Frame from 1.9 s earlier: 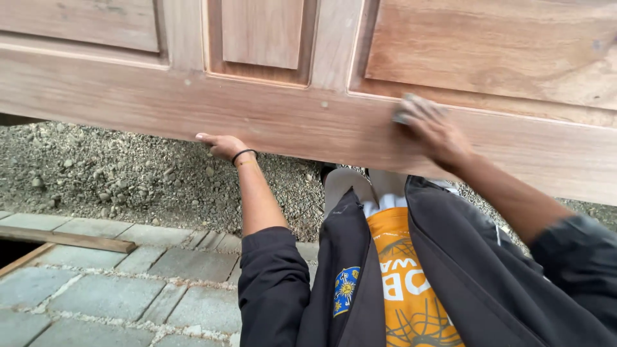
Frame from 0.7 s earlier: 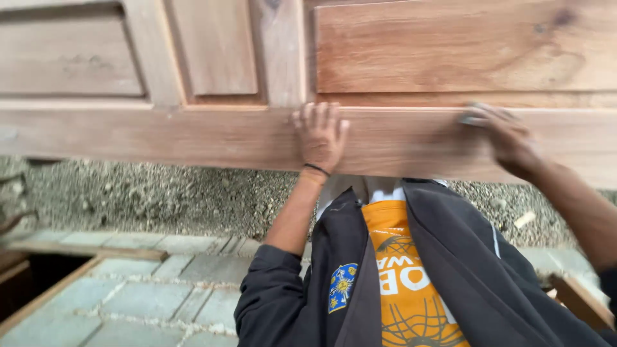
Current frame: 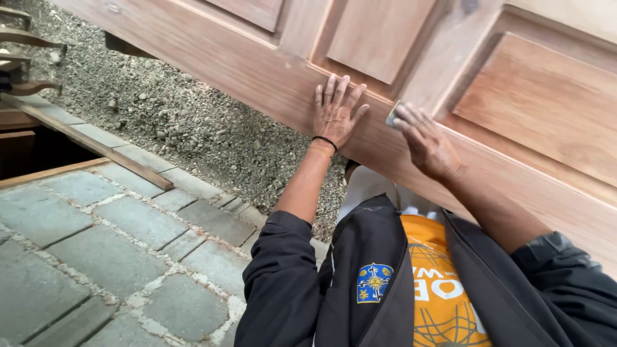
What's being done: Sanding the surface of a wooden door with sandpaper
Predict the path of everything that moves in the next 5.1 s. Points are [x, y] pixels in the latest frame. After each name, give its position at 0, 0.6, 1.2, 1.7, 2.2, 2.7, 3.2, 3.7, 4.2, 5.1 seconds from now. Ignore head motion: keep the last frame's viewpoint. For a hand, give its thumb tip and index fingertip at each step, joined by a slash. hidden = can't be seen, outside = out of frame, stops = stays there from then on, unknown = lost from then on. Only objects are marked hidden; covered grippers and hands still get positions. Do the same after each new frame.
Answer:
folded dark sandpaper: [395, 115] [330, 82] [352, 78] [357, 89] [355, 89] [372, 95] [421, 90] [380, 83] [316, 55] [361, 76]
left hand: [368, 108]/[361, 84] [262, 41]/[248, 22] [259, 40]/[244, 23] [257, 39]/[243, 23] [260, 39]/[245, 22] [258, 38]/[246, 22] stops
right hand: [403, 136]/[393, 124] [347, 93]/[327, 80] [353, 85]/[343, 72] [364, 97]/[351, 83] [361, 99]/[350, 87] [381, 104]/[372, 95] [417, 97]/[434, 82] [374, 88]/[383, 90] [318, 60]/[326, 69] [355, 80]/[365, 82]

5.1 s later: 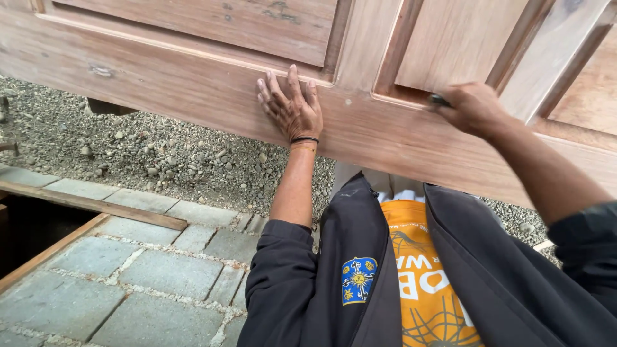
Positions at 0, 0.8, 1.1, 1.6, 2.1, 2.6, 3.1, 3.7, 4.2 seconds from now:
folded dark sandpaper: [439, 100] [377, 87] [379, 86] [380, 81] [377, 85] [380, 83] stops
right hand: [433, 107]/[443, 106] [374, 91]/[387, 99] [374, 92]/[384, 92] [375, 89]/[387, 94] [376, 93]/[385, 94] [375, 91]/[386, 93] [378, 91]/[389, 100] [378, 91]/[391, 96] [372, 88]/[384, 98]

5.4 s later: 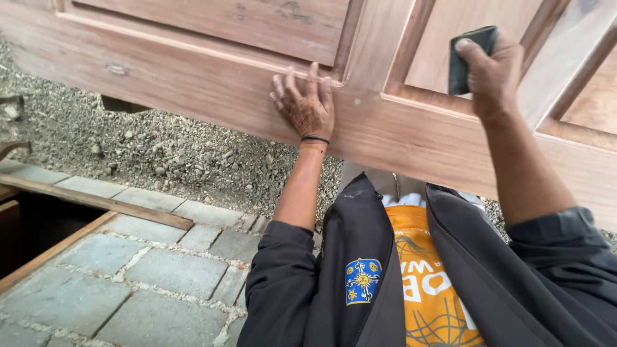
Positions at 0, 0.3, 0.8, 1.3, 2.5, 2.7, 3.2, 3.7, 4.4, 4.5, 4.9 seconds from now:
folded dark sandpaper: [469, 58] [490, 101] [511, 109] [582, 112] [502, 111] [501, 111] [504, 109] [527, 101] [497, 108] [500, 106] [503, 101]
left hand: [331, 81]/[317, 66] [380, 92]/[348, 70] [393, 76]/[354, 58] [490, 134]/[489, 109] [416, 45]/[415, 14] stops
right hand: [459, 42]/[466, 48] [483, 85]/[487, 91] [505, 101]/[517, 101] [572, 103]/[583, 104] [499, 111]/[502, 126] [497, 112]/[502, 126] [496, 110]/[503, 124] [511, 102]/[514, 116] [495, 110]/[496, 119] [496, 106]/[496, 120] [500, 101]/[497, 114]

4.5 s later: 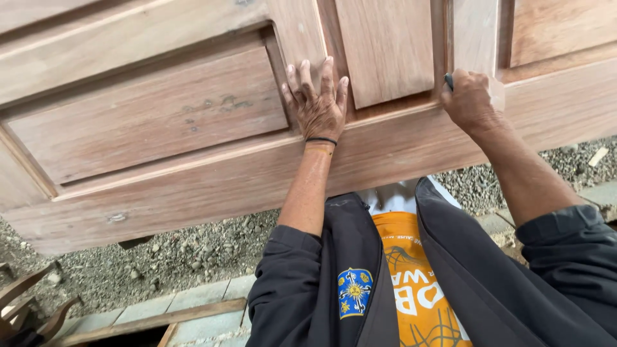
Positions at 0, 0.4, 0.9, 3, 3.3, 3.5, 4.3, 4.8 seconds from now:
folded dark sandpaper: [449, 82] [450, 77] [449, 46] hidden hidden [450, 75] [450, 66] [457, 78]
left hand: [345, 79]/[328, 61] [345, 77]/[328, 58] [342, 75]/[327, 57] [336, 63]/[323, 44] [340, 69]/[326, 49] [342, 71]/[327, 52] stops
right hand: [446, 84]/[454, 95] [447, 78]/[451, 90] [447, 44]/[450, 57] unknown

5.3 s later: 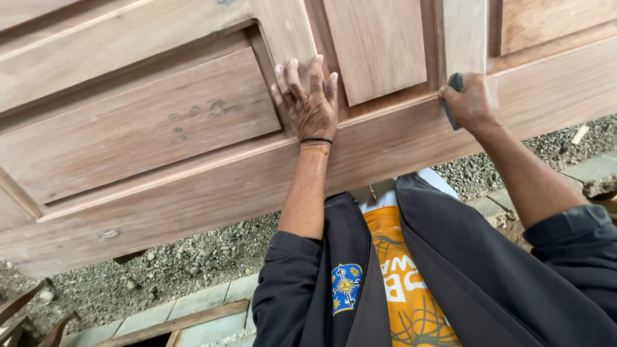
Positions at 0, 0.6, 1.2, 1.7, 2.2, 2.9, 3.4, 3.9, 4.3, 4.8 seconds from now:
folded dark sandpaper: [452, 98] [440, 103] [395, 118] [423, 104] [448, 91] [415, 94] [426, 97] [442, 95] [440, 102] [445, 95]
left hand: [334, 76]/[318, 61] [335, 76]/[317, 61] [360, 104]/[342, 95] [403, 101]/[402, 108] [440, 96]/[436, 104] [418, 99]/[414, 99] [426, 100]/[426, 100] [442, 98]/[438, 97] stops
right hand: [441, 89]/[446, 97] [429, 95]/[432, 101] [391, 109]/[391, 111] [530, 74]/[552, 59] [529, 78]/[558, 58] stops

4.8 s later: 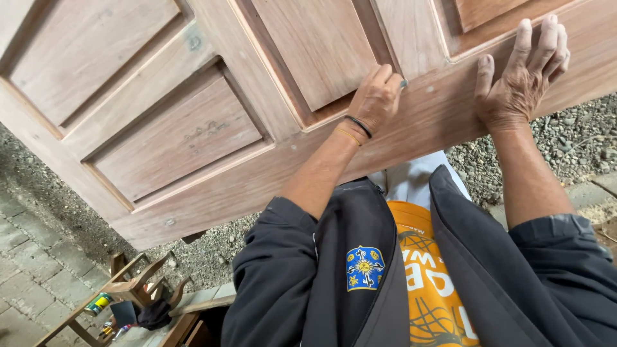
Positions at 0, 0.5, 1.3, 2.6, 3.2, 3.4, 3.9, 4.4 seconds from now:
folded dark sandpaper: [403, 84] [379, 98] [293, 105] [313, 121] [307, 118] [307, 121] [307, 119] [428, 24]
left hand: [399, 85]/[395, 91] [367, 99]/[369, 104] [297, 109]/[302, 108] [249, 142]/[222, 138] [248, 141]/[222, 137] [247, 141]/[222, 137] [249, 140]/[223, 136] [252, 130]/[237, 118]
right hand: [486, 55]/[526, 21] [488, 56]/[523, 23] [448, 59]/[456, 42] [316, 121]/[321, 119] [305, 121]/[314, 123] [310, 118]/[319, 121] [307, 118]/[311, 118] [414, 9]/[424, 18]

